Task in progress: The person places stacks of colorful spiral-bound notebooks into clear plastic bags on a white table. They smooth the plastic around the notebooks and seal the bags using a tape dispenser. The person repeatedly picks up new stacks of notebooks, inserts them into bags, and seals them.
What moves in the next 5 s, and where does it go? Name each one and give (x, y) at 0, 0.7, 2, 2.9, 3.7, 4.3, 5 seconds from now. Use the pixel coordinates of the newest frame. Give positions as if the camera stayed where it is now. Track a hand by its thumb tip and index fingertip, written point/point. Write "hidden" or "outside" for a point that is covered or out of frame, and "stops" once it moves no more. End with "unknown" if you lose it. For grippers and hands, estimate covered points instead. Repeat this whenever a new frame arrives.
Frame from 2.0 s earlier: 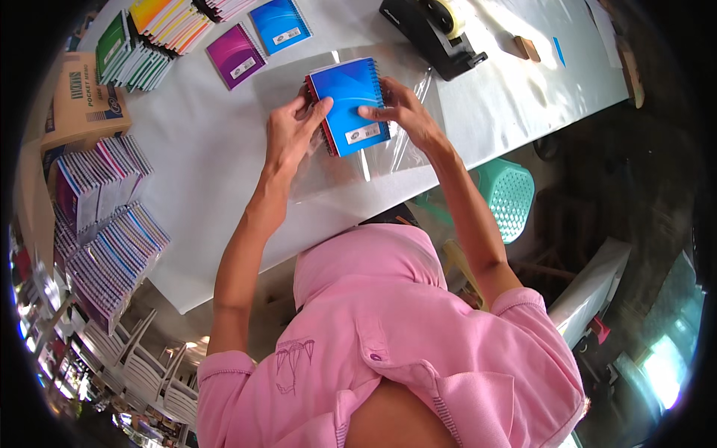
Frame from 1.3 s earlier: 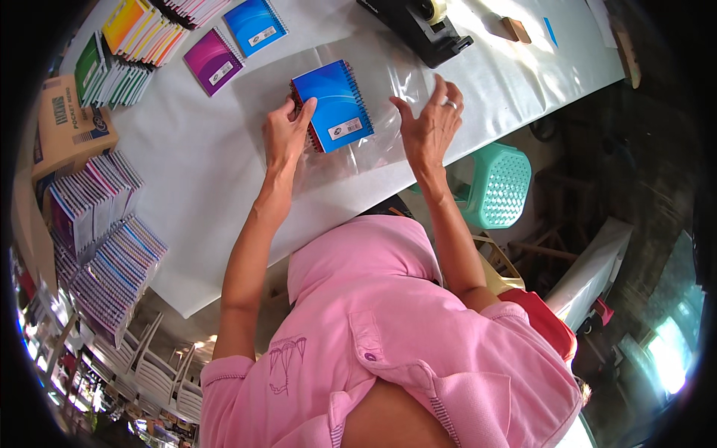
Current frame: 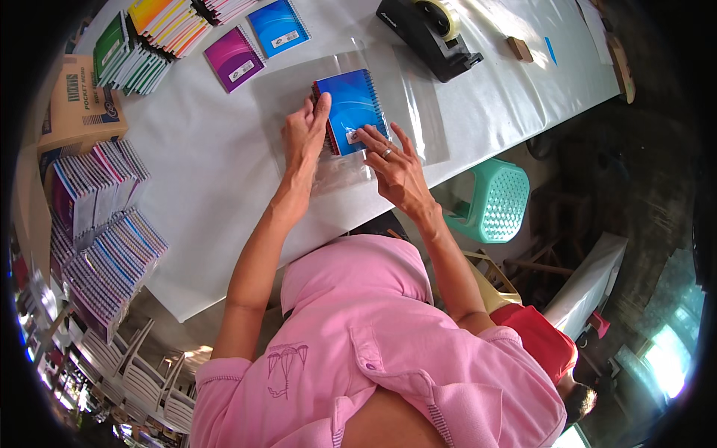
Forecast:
clear plastic wrapper: (356, 121) (352, 120) (364, 115) (371, 113) (369, 113) stops
left hand: (337, 99)/(321, 101) (328, 106)/(317, 109) (339, 133)/(313, 106) (339, 132)/(318, 103) (336, 137)/(298, 101) (342, 131)/(305, 90) (342, 133)/(306, 92)
right hand: (375, 162)/(371, 163) (365, 146)/(372, 143) (408, 125)/(410, 117) (403, 118)/(398, 101) (411, 90)/(424, 48) (350, 109)/(346, 78) (442, 72)/(464, 49)

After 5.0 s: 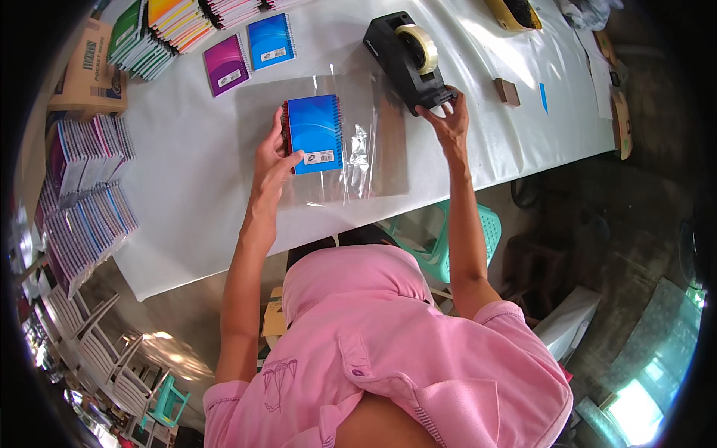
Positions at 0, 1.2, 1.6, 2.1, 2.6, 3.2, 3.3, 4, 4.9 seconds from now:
clear plastic wrapper: (327, 138) (315, 138) (306, 141) (308, 138) (314, 140) stops
left hand: (304, 154)/(281, 110) (288, 153)/(259, 124) (276, 191)/(260, 167) (302, 212)/(300, 184) (292, 133)/(324, 109) (299, 122)/(323, 117) (299, 122)/(323, 117) (301, 107)/(357, 71) (304, 119)/(344, 58)
right hand: (415, 108)/(444, 87) (339, 157)/(321, 140) (339, 157)/(318, 143) (306, 159)/(311, 161) (306, 162)/(312, 161) (342, 161)/(324, 145) (343, 162)/(321, 145) (418, 112)/(415, 103) (380, 128)/(391, 122)

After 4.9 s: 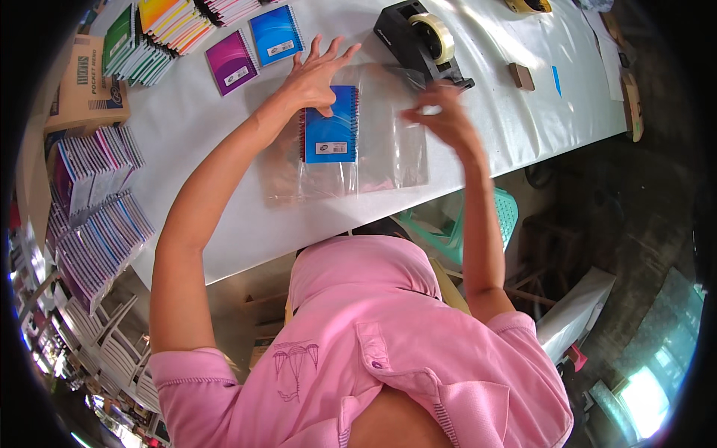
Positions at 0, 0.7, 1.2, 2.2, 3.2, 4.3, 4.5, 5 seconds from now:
stack of spiral notebooks with blue front cover: (329, 124) (334, 124) (334, 133) (335, 119) (337, 126) (343, 128) (348, 128) (331, 111)
clear plastic wrapper: (332, 129) (334, 128) (334, 136) (335, 122) (340, 126) (343, 128) (348, 128) (331, 111)
left hand: (320, 110)/(358, 46) (318, 89)/(297, 53) (318, 155)/(296, 101) (321, 128)/(324, 98) (303, 147)/(337, 115) (314, 150)/(341, 116) (340, 143)/(356, 97) (325, 126)/(328, 50)
right hand: (402, 118)/(411, 111) (338, 129)/(367, 121) (344, 158)/(368, 103) (346, 130)/(353, 111) (462, 78)/(465, 78) (347, 149)/(347, 168) (349, 150)/(352, 171) (344, 159)/(348, 149)

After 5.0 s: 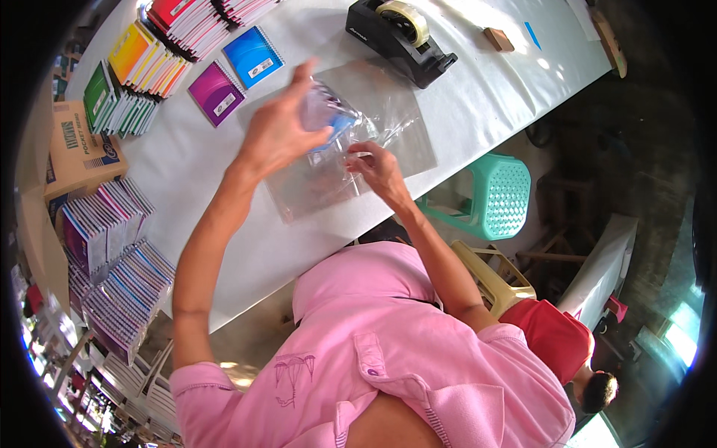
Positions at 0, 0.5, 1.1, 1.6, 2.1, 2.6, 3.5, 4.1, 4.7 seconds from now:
stack of spiral notebooks with blue front cover: (327, 115) (333, 119) (333, 121) (333, 120) (331, 119) (334, 121) (335, 123) (336, 121) (341, 116)
clear plastic wrapper: (327, 115) (333, 119) (337, 120) (333, 120) (331, 119) (334, 121) (335, 123) (336, 121) (341, 116)
left hand: (325, 131)/(309, 58) (325, 172)/(275, 96) (330, 149)/(284, 103) (317, 147)/(318, 125) (319, 116)/(313, 85) (315, 133)/(325, 116) (309, 150)/(329, 118) (313, 148)/(332, 118) (352, 141)/(339, 87)
right hand: (351, 160)/(352, 150) (348, 157)/(343, 99) (394, 108)/(391, 78) (352, 146)/(346, 116) (345, 113)/(352, 103) (349, 117)/(339, 107) (465, 70)/(462, 71) (355, 123)/(367, 145) (346, 141)/(356, 159)

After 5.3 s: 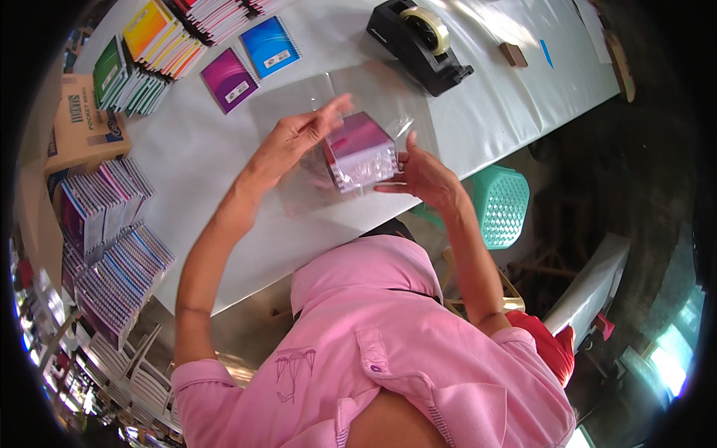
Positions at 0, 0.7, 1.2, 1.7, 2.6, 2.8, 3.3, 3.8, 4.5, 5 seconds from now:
stack of spiral notebooks with blue front cover: (360, 151) (96, 203) (71, 239) hidden hidden hidden hidden hidden hidden hidden
clear plastic wrapper: (360, 151) (96, 203) (71, 239) hidden hidden hidden hidden hidden hidden hidden
black tape dispenser: (418, 45) (418, 45) (418, 45) (418, 45) (405, 39) (404, 46) (398, 35) stops
purple spiral notebook: hidden hidden hidden hidden hidden hidden outside outside (315, 124) (242, 84)
left hand: (333, 126)/(343, 104) (361, 156)/(357, 139) (355, 146)/(350, 125) (365, 169)/(358, 134) (379, 170)/(392, 132) (383, 171)/(395, 132) (375, 155)/(385, 122) (377, 163)/(389, 149) (306, 118)/(320, 114) (192, 90)/(242, 63)
right hand: (395, 140)/(375, 157) (97, 203)/(116, 187) (63, 221)/(73, 197) (378, 137)/(373, 121) (414, 75)/(447, 62) (408, 92)/(441, 72) outside outside (345, 135)/(322, 127) outside

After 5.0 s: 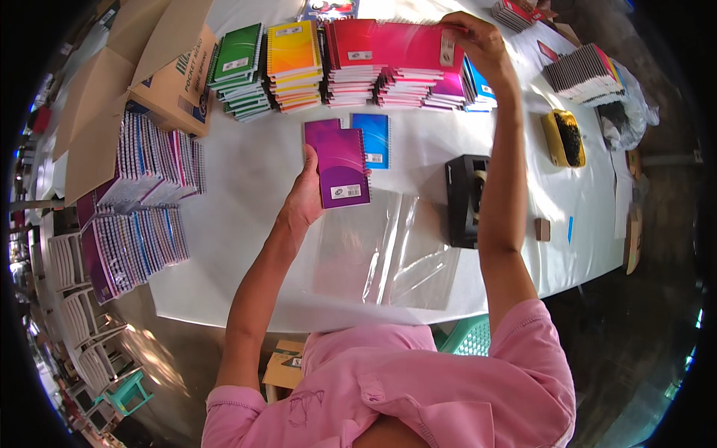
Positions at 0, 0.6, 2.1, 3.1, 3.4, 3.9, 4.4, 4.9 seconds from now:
pink spiral notebook: (420, 47) (317, 151) hidden hidden hidden hidden hidden hidden
red spiral notebook: (352, 43) (354, 44) (210, 141) hidden hidden hidden hidden hidden
yellow spiral notebook: (292, 48) (292, 48) (221, 128) hidden hidden hidden hidden hidden
green spiral notebook: (237, 53) (237, 53) (235, 151) hidden hidden hidden hidden hidden
green spiral notebook: hidden hidden (228, 62) (278, 146) (298, 141) (323, 178) hidden hidden
yellow spiral notebook: hidden hidden (289, 53) (289, 53) (291, 53) (315, 139) (356, 137) (391, 169)
red spiral notebook: hidden hidden (358, 46) (358, 46) (358, 46) (358, 47) (332, 145) (361, 152)
pink spiral notebook: hidden (411, 47) (411, 47) (411, 47) (411, 47) (411, 47) (411, 47) (418, 111)
left hand: (302, 144)/(349, 147) (284, 132)/(310, 127) (227, 142)/(240, 131) (243, 135)/(265, 127) (265, 127)/(285, 122) (289, 132)/(301, 126) (295, 126)/(323, 118) (335, 130)/(362, 130)
right hand: (431, 37)/(428, 35) (376, 75)/(364, 59) (261, 159)/(249, 151) (314, 89)/(301, 79) (314, 76)/(302, 66) (354, 78)/(345, 59) (391, 91)/(399, 79) (430, 73)/(415, 62)

